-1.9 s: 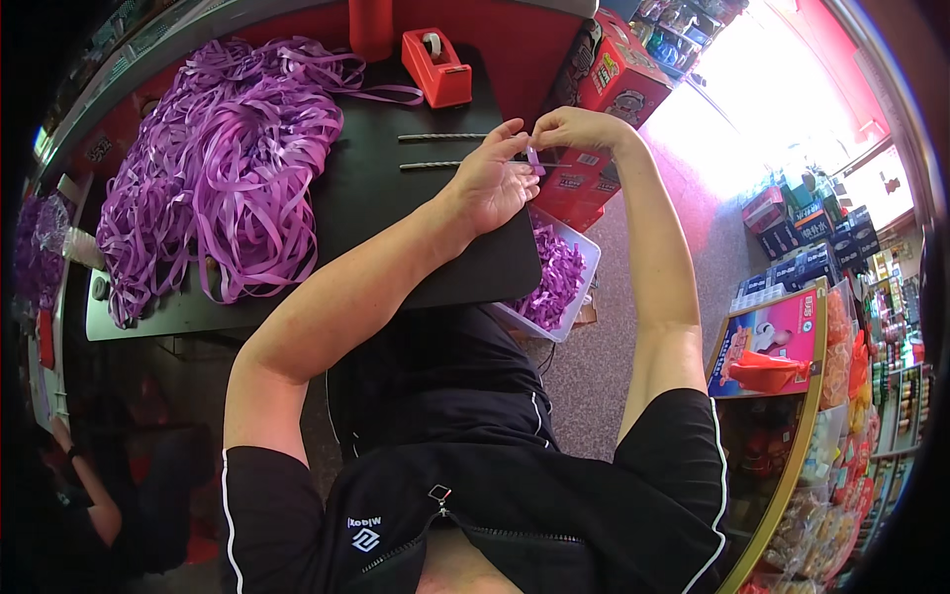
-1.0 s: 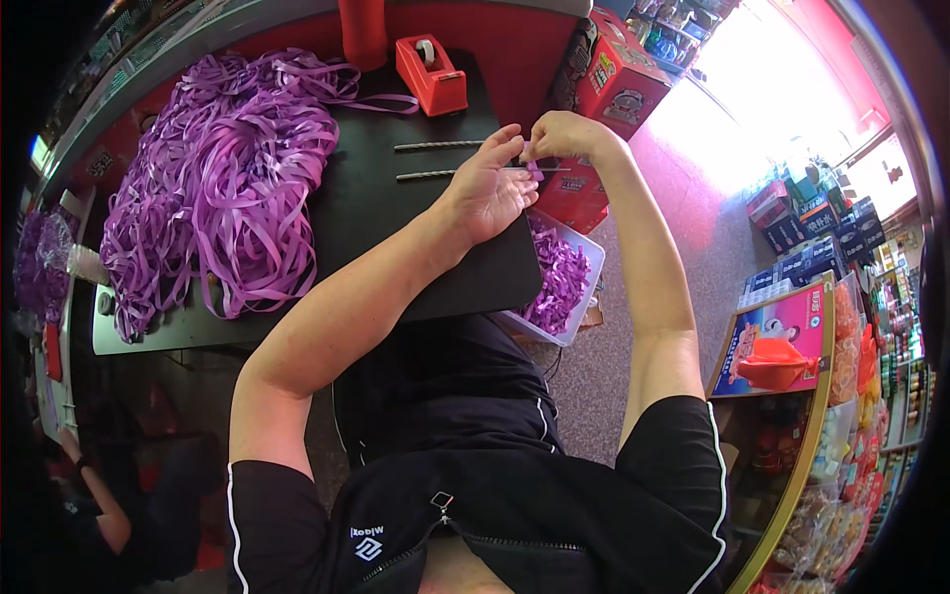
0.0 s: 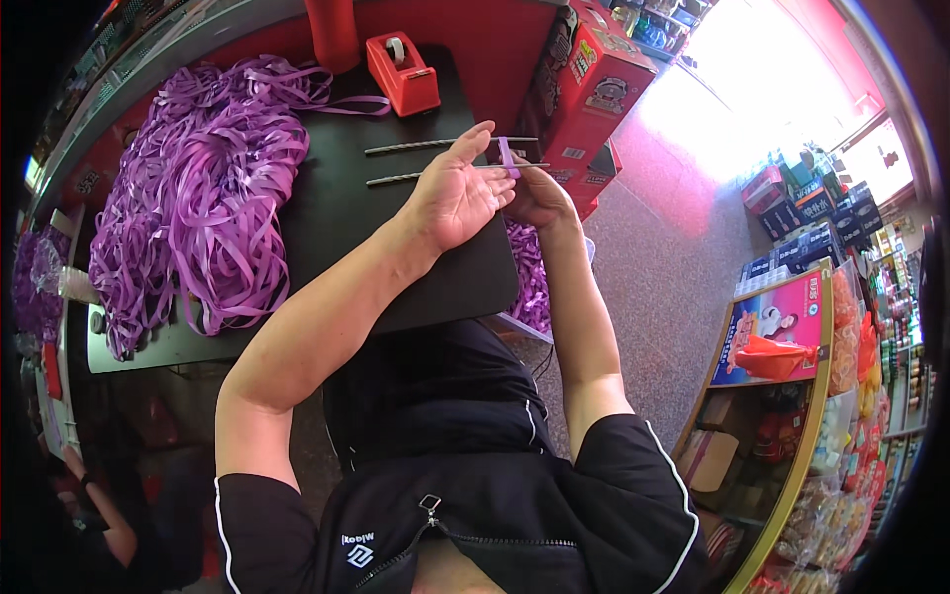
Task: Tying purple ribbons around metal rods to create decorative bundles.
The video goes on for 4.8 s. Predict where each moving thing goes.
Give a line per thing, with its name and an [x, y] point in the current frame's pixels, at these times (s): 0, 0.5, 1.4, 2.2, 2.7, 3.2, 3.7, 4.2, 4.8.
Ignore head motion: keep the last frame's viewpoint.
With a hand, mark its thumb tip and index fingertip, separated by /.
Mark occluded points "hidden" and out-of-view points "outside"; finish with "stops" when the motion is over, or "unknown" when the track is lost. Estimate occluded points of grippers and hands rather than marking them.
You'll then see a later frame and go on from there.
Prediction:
right hand: [512, 156]/[496, 156] [535, 141]/[510, 154] [535, 141]/[527, 153] [499, 157]/[490, 157] [522, 178]/[514, 189] [526, 162]/[504, 154] [537, 158]/[522, 156] [509, 171]/[523, 164] [512, 161]/[524, 163]

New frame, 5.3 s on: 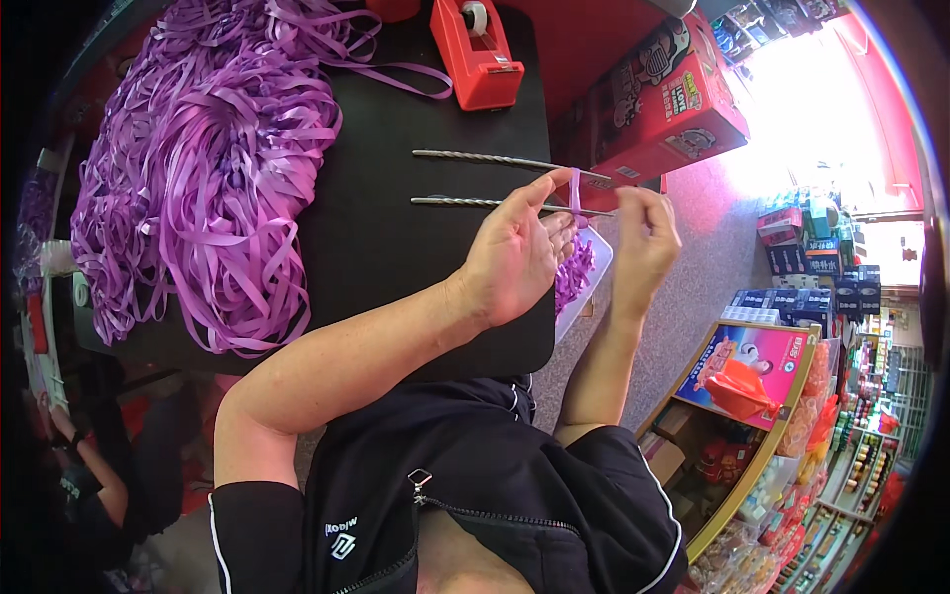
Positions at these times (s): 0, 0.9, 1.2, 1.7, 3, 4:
short purple ribbon bow: [574, 196] [551, 207] [544, 209] [546, 208] [572, 181] hidden
right hand: [621, 194]/[617, 195] [559, 199]/[538, 201] [560, 190]/[540, 197] [565, 184]/[542, 189] [572, 190]/[583, 191] [574, 179]/[582, 185]

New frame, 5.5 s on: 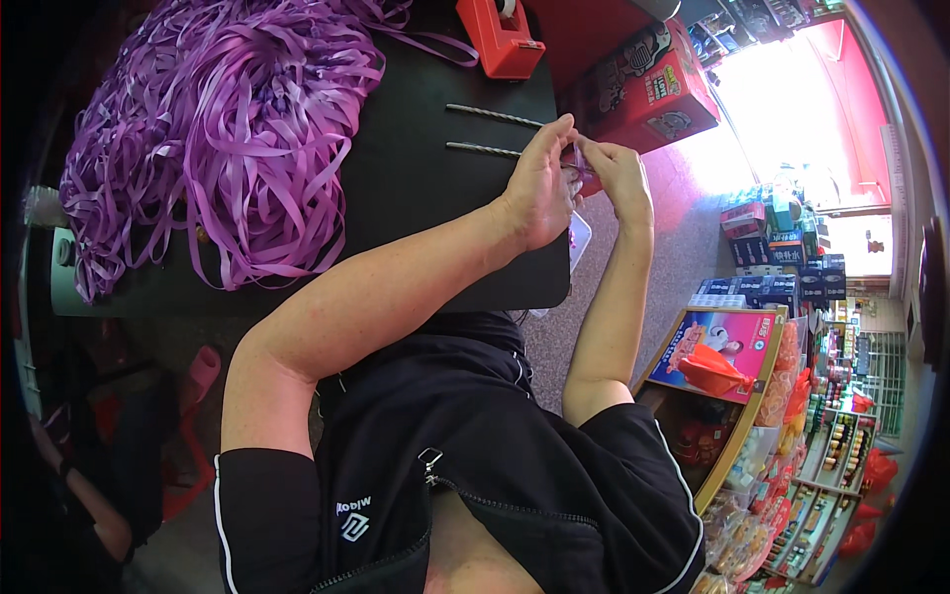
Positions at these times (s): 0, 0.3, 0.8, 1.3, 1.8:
left hand: [564, 116]/[583, 136] [563, 117]/[586, 135] [559, 118]/[584, 139] [601, 213]/[601, 189] [572, 194]/[556, 120]
right hand: [586, 144]/[588, 159] [583, 145]/[575, 154] [582, 149]/[569, 154] [574, 136]/[561, 129] [588, 140]/[570, 141]

